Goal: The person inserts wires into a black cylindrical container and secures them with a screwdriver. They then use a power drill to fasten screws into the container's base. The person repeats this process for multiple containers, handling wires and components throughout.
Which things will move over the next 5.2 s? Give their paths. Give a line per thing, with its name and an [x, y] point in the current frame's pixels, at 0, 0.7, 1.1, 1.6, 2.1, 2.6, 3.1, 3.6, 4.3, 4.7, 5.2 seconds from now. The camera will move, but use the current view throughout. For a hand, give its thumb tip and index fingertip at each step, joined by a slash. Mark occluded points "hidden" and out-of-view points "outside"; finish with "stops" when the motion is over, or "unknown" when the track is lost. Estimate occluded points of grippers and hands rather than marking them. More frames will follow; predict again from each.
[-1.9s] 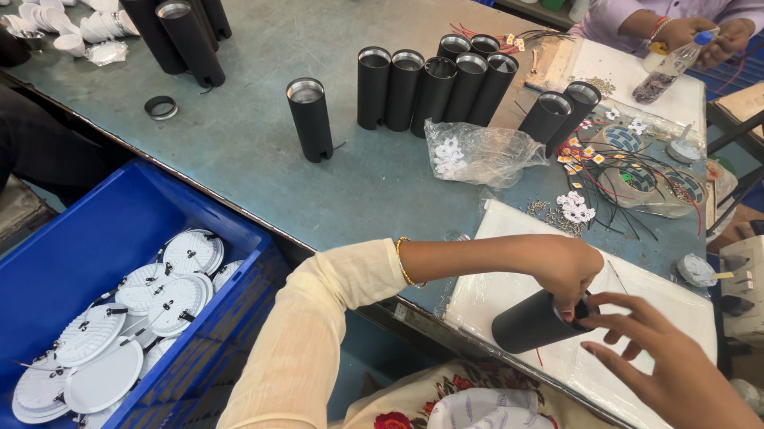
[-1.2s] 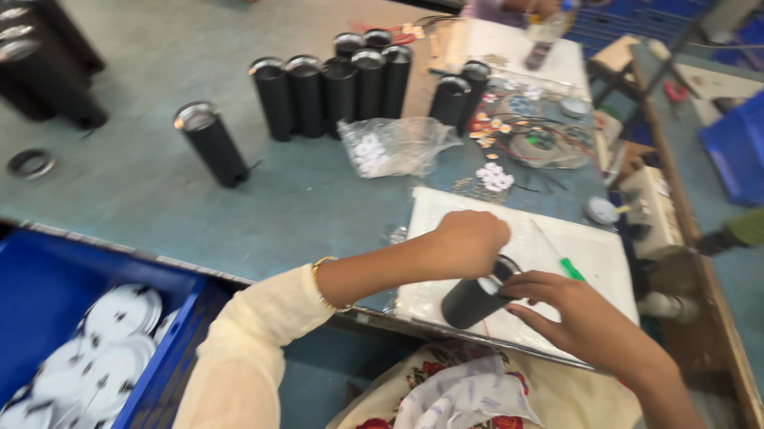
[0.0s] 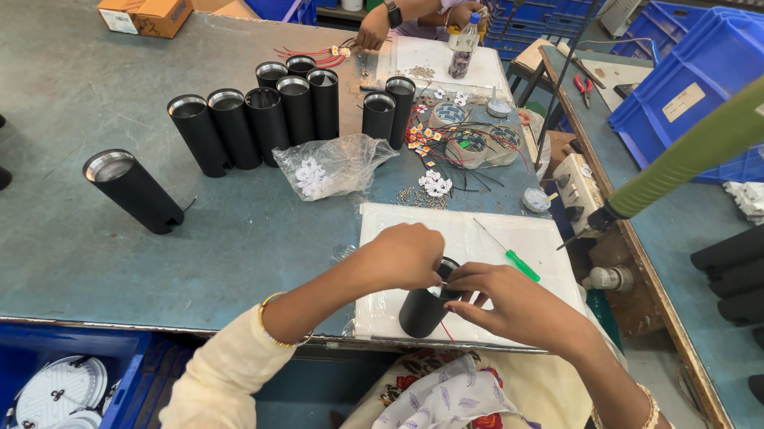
black cylindrical lamp housing: [429, 303] [456, 322] [466, 321] [479, 335] [477, 338] [473, 341] [474, 341] [470, 333] [468, 339] stops
left hand: [430, 288]/[423, 270] [457, 350]/[472, 304] [455, 320]/[444, 323] [458, 340]/[462, 323] [457, 348]/[459, 320] [457, 334]/[458, 318] [456, 337]/[457, 321] [455, 327]/[459, 315] [453, 333]/[459, 317] [452, 334]/[457, 316] [455, 342]/[457, 317]
right hand: [450, 307]/[443, 288] [471, 364]/[472, 331] [466, 361]/[477, 338] [472, 357]/[473, 342] [469, 359]/[473, 345] [467, 365]/[475, 350] [469, 366]/[470, 346] [465, 356]/[469, 342] stops

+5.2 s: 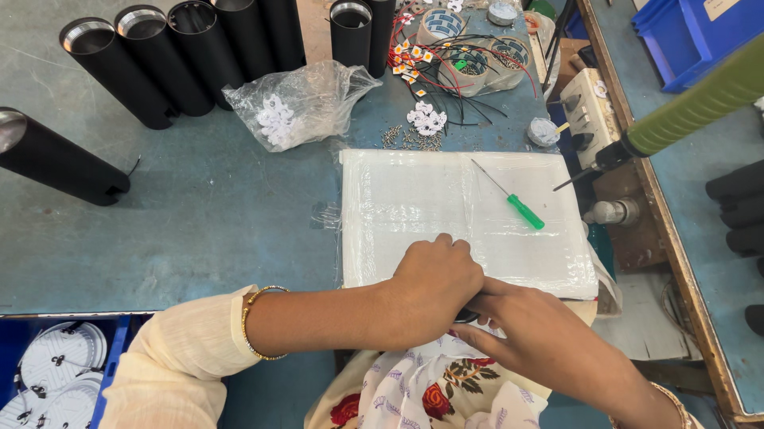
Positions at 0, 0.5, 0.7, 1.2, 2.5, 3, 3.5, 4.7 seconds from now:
black cylindrical lamp housing: [466, 313] [467, 313] [469, 315] [467, 311] [467, 314] [441, 301] [446, 298] [432, 245]
LED chip with red and black wires: hidden hidden hidden hidden hidden hidden [450, 298] [439, 236]
left hand: [450, 316]/[452, 287] [443, 310]/[451, 286] [445, 318]/[449, 290] [447, 308]/[453, 288] [446, 308]/[454, 289] [417, 352]/[453, 254] [445, 338]/[456, 271] [325, 257]/[318, 276]
right hand: [462, 339]/[463, 317] [464, 341]/[465, 314] [463, 336]/[475, 309] [463, 337]/[473, 309] [456, 342]/[466, 317] [469, 363]/[458, 307] [501, 325]/[493, 279] [411, 283]/[424, 241]

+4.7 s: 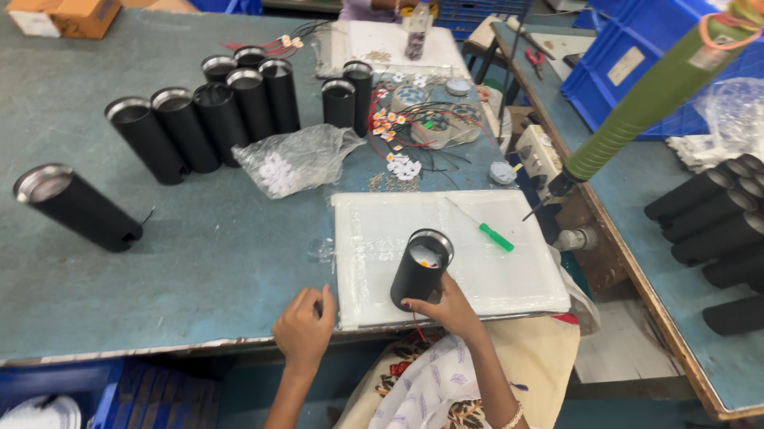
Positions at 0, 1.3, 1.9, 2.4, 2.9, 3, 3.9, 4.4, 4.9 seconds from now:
black cylindrical lamp housing: [420, 272] [420, 272] [419, 264] [413, 267] [417, 267] [416, 268] [422, 267] [367, 302] [436, 277]
LED chip with red and black wires: [425, 263] [421, 267] hidden hidden hidden hidden [424, 263] [367, 302] [439, 278]
left hand: [326, 289]/[320, 307] [323, 294]/[320, 315] [350, 294]/[337, 279] [424, 299]/[404, 258] [427, 298]/[407, 254] [427, 297]/[405, 252] [433, 296]/[409, 253] [387, 335]/[371, 311] [441, 309]/[414, 262]
right hand: [405, 307]/[413, 270] [410, 306]/[423, 259] [400, 297]/[424, 251] [461, 319]/[463, 315] [421, 358]/[415, 356] [417, 363]/[412, 361] [405, 333]/[396, 326] [443, 304]/[433, 302] [439, 305]/[431, 304]

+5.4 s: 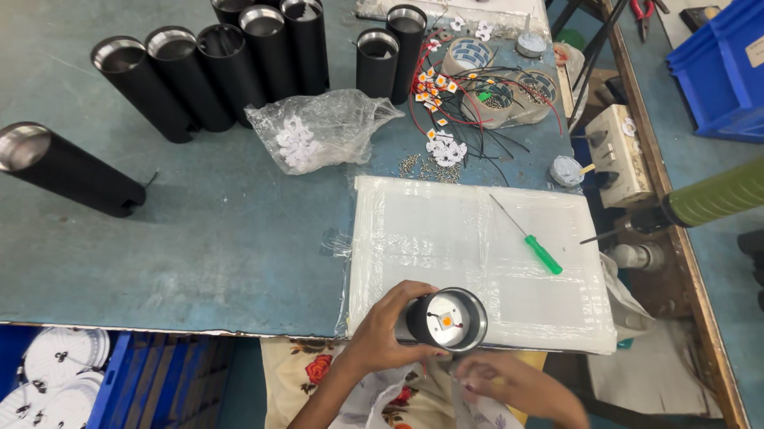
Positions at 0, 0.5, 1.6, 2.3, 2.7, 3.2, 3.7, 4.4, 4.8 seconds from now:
black cylindrical lamp housing: [445, 319] [462, 325] [477, 330] [480, 335] [476, 334] [465, 330] [476, 330] hidden hidden
LED chip with red and black wires: [446, 321] [465, 326] hidden hidden hidden [472, 324] [475, 323] hidden hidden
left hand: [444, 357]/[436, 290] [450, 359]/[432, 290] [469, 334]/[476, 313] [472, 334]/[475, 316] [465, 338]/[477, 311] [483, 389]/[477, 323] [501, 367]/[468, 328] [472, 331]/[473, 312] [463, 334]/[473, 310]
right hand: [471, 390]/[462, 382] [440, 353]/[449, 291] [439, 365]/[426, 311] [444, 364]/[440, 298] [448, 368]/[443, 297] [451, 365]/[444, 291] [473, 346]/[442, 287] unknown

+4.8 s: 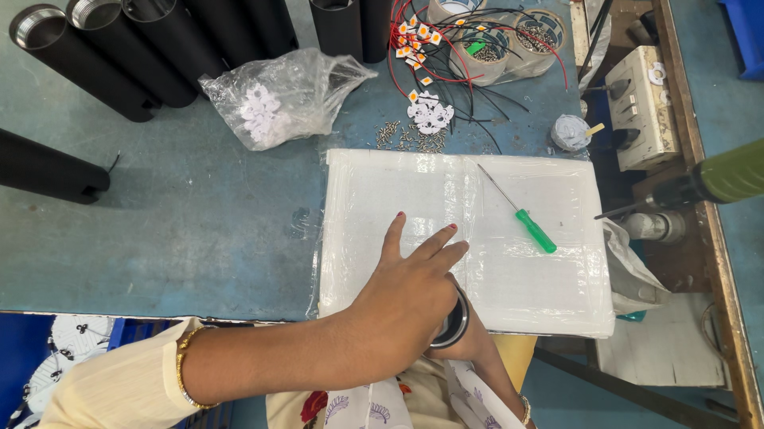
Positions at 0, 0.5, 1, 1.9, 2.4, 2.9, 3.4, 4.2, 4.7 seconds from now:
black cylindrical lamp housing: hidden hidden hidden [427, 316] [427, 317] [420, 317] [421, 321] [437, 334] [441, 326]
LED chip with red and black wires: hidden [438, 309] [430, 315] [427, 316] [428, 317] [421, 318] [432, 320] [429, 329] [427, 320]
white plastic LED holder: hidden hidden hidden hidden [435, 126] [434, 123] [414, 327] [431, 332] [429, 322]
left hand: [422, 328]/[436, 300] [432, 318]/[445, 291] [411, 351]/[412, 324] [434, 369]/[425, 254] [424, 365]/[429, 283] [417, 364]/[424, 283] [421, 362]/[430, 284] [432, 393]/[421, 291] [428, 392]/[414, 343]

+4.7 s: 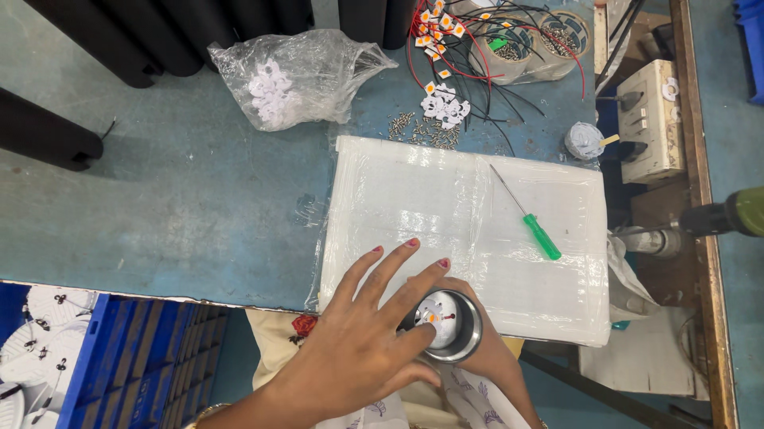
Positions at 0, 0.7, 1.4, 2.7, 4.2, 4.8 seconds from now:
black cylindrical lamp housing: [442, 324] [442, 331] [445, 331] [458, 328] [449, 333] [445, 334]
left hand: [434, 391]/[423, 341] [429, 382]/[415, 346] [429, 374]/[416, 343] [424, 345]/[441, 305] [435, 383]/[425, 327] [423, 402]/[422, 337]
right hand: [416, 348]/[431, 284] [414, 368]/[422, 287] [412, 370]/[421, 287] [420, 346]/[434, 281] [422, 360]/[428, 284] [418, 363]/[421, 287]

